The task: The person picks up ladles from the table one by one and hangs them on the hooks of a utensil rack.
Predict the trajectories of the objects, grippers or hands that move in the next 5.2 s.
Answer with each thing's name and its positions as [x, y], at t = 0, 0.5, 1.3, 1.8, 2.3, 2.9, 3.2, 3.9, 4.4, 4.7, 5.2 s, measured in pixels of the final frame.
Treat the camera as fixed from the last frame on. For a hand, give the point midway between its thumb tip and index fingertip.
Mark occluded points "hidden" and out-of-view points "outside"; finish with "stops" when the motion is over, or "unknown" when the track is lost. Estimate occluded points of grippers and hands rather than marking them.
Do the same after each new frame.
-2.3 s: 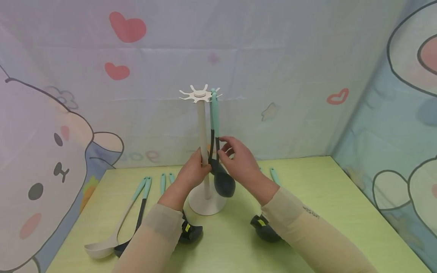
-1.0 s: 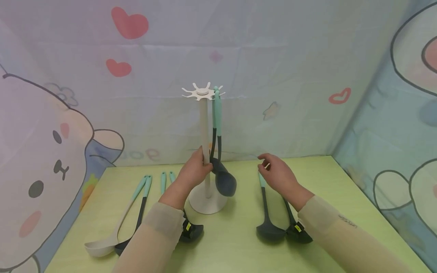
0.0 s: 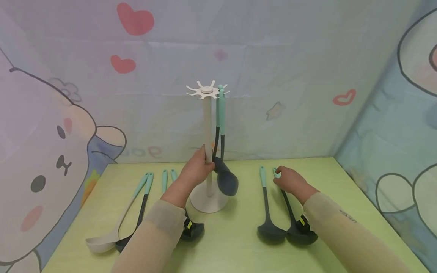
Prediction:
dark ladle with mint handle: [290, 207] [289, 207] [290, 207] [289, 207] [289, 207] [285, 201] [284, 200] [286, 196] [283, 192] [280, 189] [273, 181]
right hand: [277, 173] [281, 179] [282, 182] [284, 182] [283, 182] [279, 174] [279, 172] [281, 169] [279, 165] [276, 161] [270, 155]

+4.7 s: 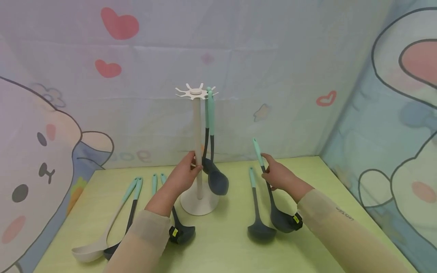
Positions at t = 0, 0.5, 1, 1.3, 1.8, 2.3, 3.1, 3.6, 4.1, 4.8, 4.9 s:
dark ladle with mint handle: [269, 188] [262, 181] [256, 174] [253, 169] [247, 163] [243, 160] [235, 158] [230, 158] [226, 159] stops
right hand: [265, 162] [259, 156] [254, 151] [252, 146] [248, 142] [243, 139] [237, 139] [231, 139] [226, 141] unknown

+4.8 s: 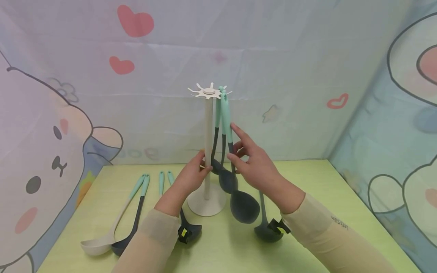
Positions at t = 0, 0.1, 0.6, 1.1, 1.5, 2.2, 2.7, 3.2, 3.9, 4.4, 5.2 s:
dark ladle with mint handle: [233, 159] [233, 159] [231, 160] [225, 158] [224, 155] stops

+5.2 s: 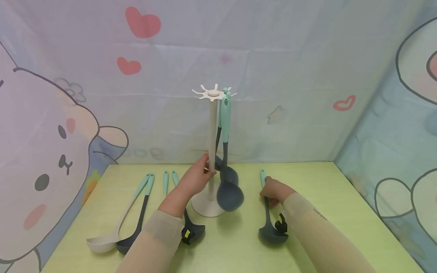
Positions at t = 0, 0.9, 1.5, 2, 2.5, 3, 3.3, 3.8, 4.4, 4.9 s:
dark ladle with mint handle: [267, 207] [267, 207] [268, 208] [265, 204] [263, 195] [263, 185] [263, 179] [260, 172] [252, 170] [243, 172]
right hand: [267, 183] [268, 183] [268, 182] [265, 176] [262, 165] [262, 155] [262, 149] [259, 142] [253, 138] [247, 139]

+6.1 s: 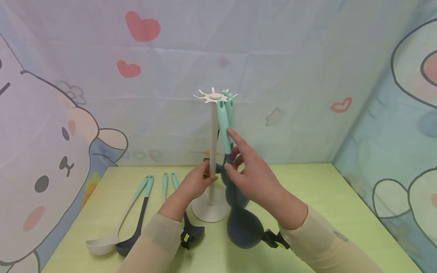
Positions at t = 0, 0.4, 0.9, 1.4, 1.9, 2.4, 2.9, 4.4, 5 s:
dark ladle with mint handle: [231, 173] [228, 173] [224, 173] [220, 167] [218, 163] [219, 162] [215, 158] stops
left hand: [223, 170] [223, 170] [223, 169] [224, 169] [222, 170] [223, 169] [222, 169] [201, 165] [185, 174]
right hand: [231, 147] [229, 146] [227, 145] [225, 144] [224, 143] [224, 146] [230, 154] [277, 192] [281, 196]

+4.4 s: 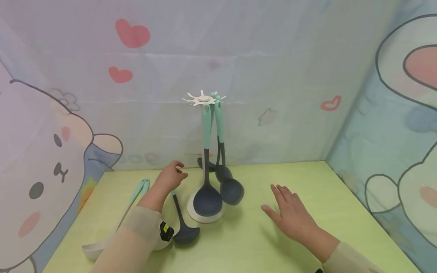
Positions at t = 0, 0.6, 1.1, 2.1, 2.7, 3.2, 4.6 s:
dark ladle with mint handle: [178, 209] [178, 209] [178, 210] [181, 203] [177, 188] [172, 173] [171, 165]
left hand: [195, 167] [180, 176] [181, 183] [184, 175] [181, 162] [179, 150] [190, 146]
right hand: [270, 191] [274, 195] [275, 197] [276, 198] [273, 194] [271, 186] [247, 113]

